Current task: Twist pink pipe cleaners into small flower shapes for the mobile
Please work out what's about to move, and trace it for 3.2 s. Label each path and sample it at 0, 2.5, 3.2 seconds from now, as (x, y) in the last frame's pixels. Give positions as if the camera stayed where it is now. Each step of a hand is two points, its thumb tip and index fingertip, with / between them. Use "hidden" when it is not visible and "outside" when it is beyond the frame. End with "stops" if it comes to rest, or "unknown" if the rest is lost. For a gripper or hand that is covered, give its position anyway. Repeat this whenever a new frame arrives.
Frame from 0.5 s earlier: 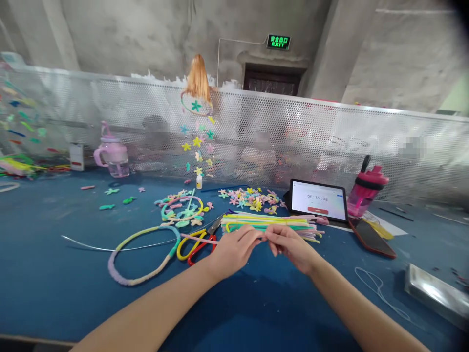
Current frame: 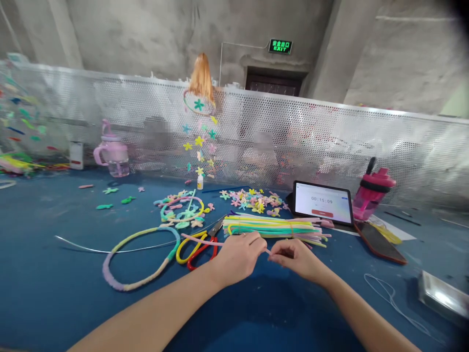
small hoop mobile with flowers: (182, 209) (192, 188) (192, 180)
left hand: (262, 248)/(261, 252) (208, 132)/(209, 129) (217, 130)/(220, 127)

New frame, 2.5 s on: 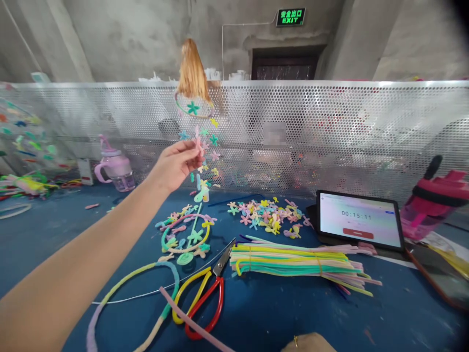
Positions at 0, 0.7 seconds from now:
small hoop mobile with flowers: (187, 225) (175, 233)
left hand: (200, 151)/(201, 145) (206, 157)/(209, 153)

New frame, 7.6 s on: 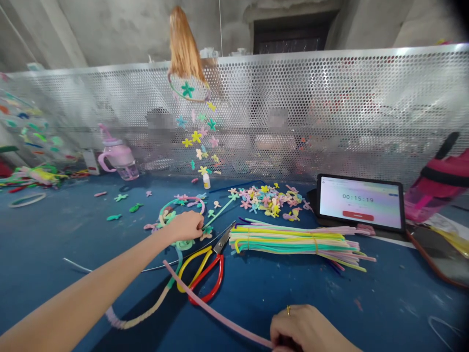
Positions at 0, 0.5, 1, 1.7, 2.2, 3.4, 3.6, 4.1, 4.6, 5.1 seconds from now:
pink pipe cleaner: (218, 316) (218, 317) (220, 318) (211, 313) hidden (212, 315) (211, 314) (205, 309) (198, 302) (190, 294)
bundle of pastel pipe cleaners: (296, 242) (296, 242) (296, 242) (296, 242) (296, 242) (343, 265) (361, 271) stops
mint green spiral pipe cleaner: (217, 215) (199, 195) (176, 209) (224, 179) hidden (207, 186) stops
yellow pipe cleaner flower: hidden hidden hidden hidden hidden hidden hidden hidden (270, 174) (247, 207)
left hand: (198, 231)/(198, 232) (193, 207)/(190, 210) (182, 204)/(185, 202) (222, 179)/(223, 178) (226, 177)/(225, 176) (304, 271)/(321, 247) (324, 279)/(337, 252) (268, 182)/(266, 179) (257, 177)/(255, 177) (234, 196)/(229, 197)

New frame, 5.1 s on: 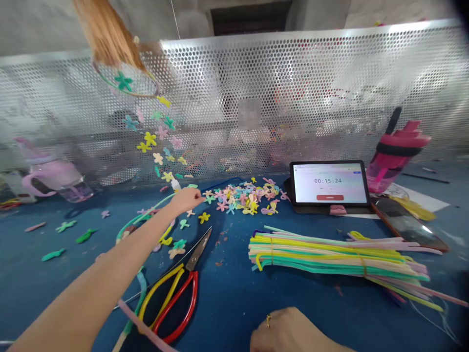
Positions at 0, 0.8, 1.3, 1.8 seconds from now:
pink pipe cleaner flower: hidden hidden (219, 198) (204, 215)
left hand: (207, 201)/(202, 202) (214, 207)/(210, 207) (220, 207)/(218, 202) (201, 206)/(198, 207)

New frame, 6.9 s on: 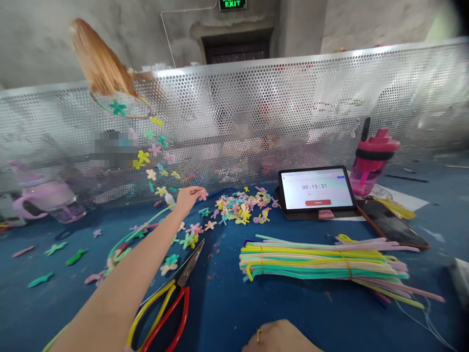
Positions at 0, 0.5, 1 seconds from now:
pink pipe cleaner flower: (203, 195) (201, 206) (196, 204)
left hand: (207, 193)/(207, 191) (207, 208)/(206, 207) (204, 207)/(204, 206)

